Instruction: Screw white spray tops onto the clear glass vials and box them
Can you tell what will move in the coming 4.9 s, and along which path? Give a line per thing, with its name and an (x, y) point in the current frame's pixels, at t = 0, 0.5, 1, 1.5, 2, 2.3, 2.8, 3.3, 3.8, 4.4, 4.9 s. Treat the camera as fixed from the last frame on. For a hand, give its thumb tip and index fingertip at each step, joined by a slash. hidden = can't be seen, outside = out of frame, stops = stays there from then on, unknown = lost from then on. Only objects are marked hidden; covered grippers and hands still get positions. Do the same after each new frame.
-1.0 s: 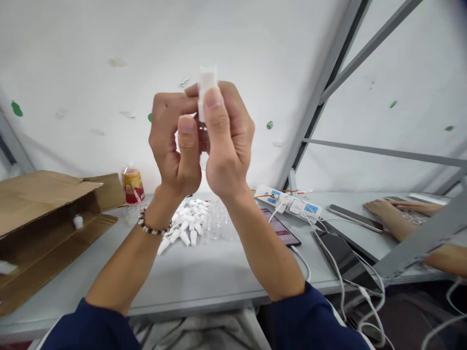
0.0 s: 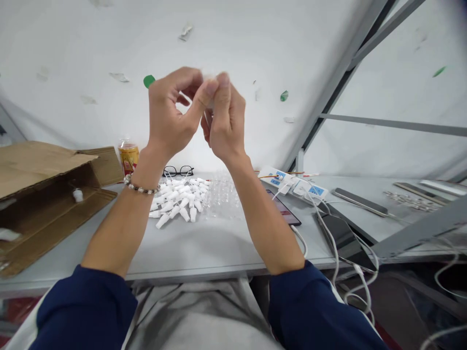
white spray top: (210, 89) (190, 142) (186, 143) (190, 145) (194, 143) (198, 132) (202, 137) (200, 139) (188, 143) (160, 138) (173, 176)
clear glass vial: (209, 117) hidden hidden hidden (205, 147) hidden hidden hidden (200, 145) (208, 134) (214, 132)
clear plastic cap: (210, 80) hidden hidden hidden (188, 141) (193, 130) (191, 133) (189, 136) hidden hidden hidden
left hand: (222, 79)/(203, 108) (193, 125)/(184, 145) (196, 132)/(183, 146) (194, 131)/(186, 147) (189, 123)/(182, 146) (200, 129)/(196, 143) (202, 129)/(200, 138) (199, 138)/(196, 144) (195, 135)/(187, 151) (161, 131)/(161, 147) (175, 173)/(170, 171)
right hand: (223, 76)/(195, 107) (183, 129)/(198, 152) (180, 136)/(197, 154) (184, 134)/(206, 149) (193, 130)/(204, 150) (200, 117)/(210, 142) (199, 123)/(206, 144) (199, 128)/(207, 148) (197, 134)/(206, 147) (210, 126)/(219, 138) (216, 122)/(225, 134)

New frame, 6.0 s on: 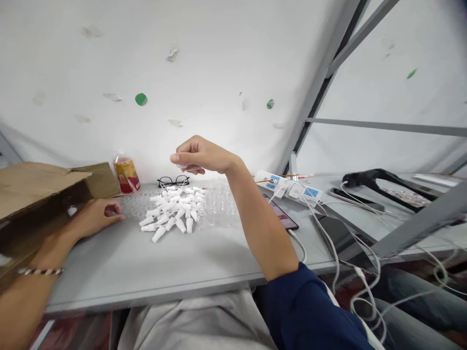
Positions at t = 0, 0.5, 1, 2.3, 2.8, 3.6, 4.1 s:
clear glass vial: (182, 159) (198, 153) (263, 157) (255, 221) hidden hidden hidden
clear plastic cap: (117, 211) (116, 215) (127, 217) (125, 216) hidden hidden hidden
white spray top: (72, 211) (72, 211) (72, 211) (72, 211) (91, 216) (145, 229) (187, 251)
clear glass vial: (69, 201) (69, 201) (69, 201) (69, 201) hidden hidden (211, 251)
left hand: (126, 219)/(118, 218) (127, 218)/(120, 212) (136, 218)/(132, 220) (137, 217)/(133, 220) (94, 220)/(88, 212) (141, 229)/(142, 231) (188, 254)/(194, 246)
right hand: (166, 160)/(193, 167) (185, 170)/(202, 159) (233, 164)/(253, 172) (252, 227)/(259, 222) (225, 255)/(234, 261) (225, 258)/(222, 240) (197, 261)/(194, 251)

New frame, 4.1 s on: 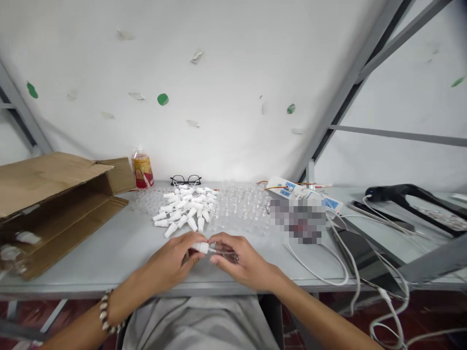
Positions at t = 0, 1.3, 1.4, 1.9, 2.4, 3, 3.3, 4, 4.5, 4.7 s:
white spray top: (201, 248) (202, 259) (201, 260) (197, 252) (206, 261) (203, 262) (208, 258) (209, 271) (208, 279) (209, 277)
clear glass vial: (223, 252) (224, 261) (224, 262) (228, 252) (227, 261) (224, 263) (227, 260) (226, 277) (223, 283) (223, 284)
clear plastic cap: (194, 246) (195, 259) (195, 260) (188, 253) (198, 260) (195, 261) (201, 256) (200, 267) (199, 277) (199, 273)
left hand: (201, 252)/(207, 245) (199, 250)/(205, 250) (198, 249)/(206, 252) (198, 252)/(183, 266) (205, 267)/(209, 259) (206, 268)/(207, 261) (204, 260)/(215, 254) (206, 258)/(190, 274) (210, 288)/(197, 283) (208, 268)/(196, 281)
right hand: (210, 260)/(206, 249) (213, 272)/(206, 257) (213, 271)/(206, 255) (217, 263)/(215, 251) (212, 267)/(210, 258) (210, 271)/(213, 267) (210, 266)/(214, 261) (209, 280)/(215, 274) (203, 287)/(214, 279) (203, 286)/(212, 278)

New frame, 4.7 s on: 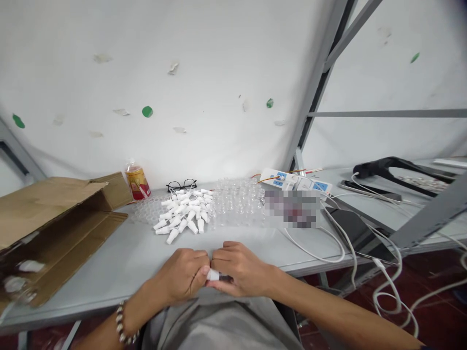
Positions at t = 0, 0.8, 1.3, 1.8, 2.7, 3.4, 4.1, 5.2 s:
white spray top: (212, 275) (216, 269) (215, 253) (216, 257) (216, 259) (211, 256) (173, 231) (172, 229)
clear glass vial: (226, 279) (228, 271) (229, 258) (233, 260) (232, 260) (227, 261) (226, 253) (236, 222)
clear plastic cap: (202, 273) (201, 259) (200, 252) (135, 214) (132, 215) hidden hidden hidden
left hand: (209, 266)/(201, 281) (213, 257)/(201, 276) (205, 250)/(201, 258) (144, 214)/(142, 216) (137, 219)/(136, 214) (206, 258)/(208, 253) (176, 235)/(178, 228) (179, 239)/(181, 237)
right hand: (208, 284)/(216, 276) (209, 282)/(215, 273) (211, 261)/(211, 257) (212, 262)/(212, 260) (214, 266)/(214, 265) (213, 266)/(218, 266) (218, 260)/(216, 257) (235, 227)/(233, 215)

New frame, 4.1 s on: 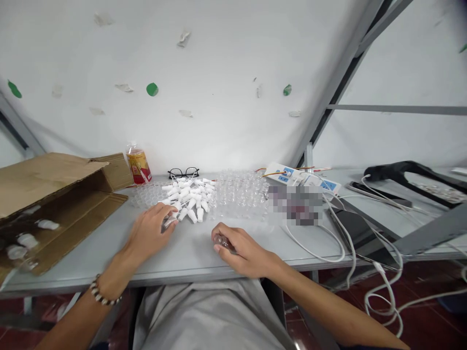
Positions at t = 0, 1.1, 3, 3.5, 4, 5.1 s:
clear glass vial: (225, 243) (237, 214) hidden hidden hidden hidden
white spray top: (47, 225) (47, 225) hidden (202, 241) (206, 250) (193, 234)
clear glass vial: (30, 223) (30, 223) hidden hidden (222, 252) (241, 227)
clear plastic cap: (55, 227) (55, 227) hidden hidden (198, 248) hidden
left hand: (175, 221)/(177, 214) (178, 225)/(180, 224) unknown
right hand: (216, 249)/(214, 246) (236, 219)/(235, 206) (243, 219)/(242, 222) (220, 254)/(218, 240) (209, 261)/(211, 250) (233, 228)/(232, 218)

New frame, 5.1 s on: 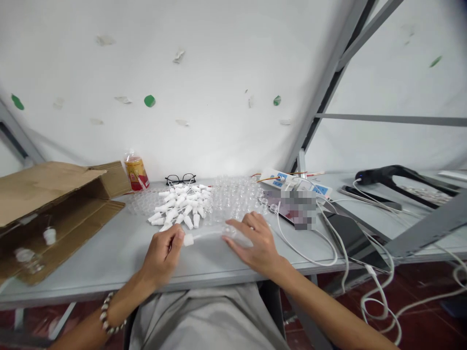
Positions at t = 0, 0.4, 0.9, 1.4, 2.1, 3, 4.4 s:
white spray top: (187, 240) (196, 242) (198, 246) (195, 249) (191, 255) (193, 256) (195, 253)
clear glass vial: (233, 232) (255, 219) (245, 220) hidden hidden hidden hidden
clear plastic cap: hidden hidden (189, 246) (190, 250) hidden hidden (121, 197)
left hand: (182, 232)/(176, 250) (193, 237)/(187, 251) (197, 247)/(193, 245) (200, 253)/(194, 257) (196, 258)/(193, 263) (196, 250)/(188, 266) (124, 197)/(126, 197)
right hand: (227, 234)/(226, 224) (246, 220)/(248, 213) (230, 240)/(229, 225) (193, 246)/(208, 258) (192, 254)/(209, 269) (195, 256)/(206, 263) (198, 265)/(199, 259)

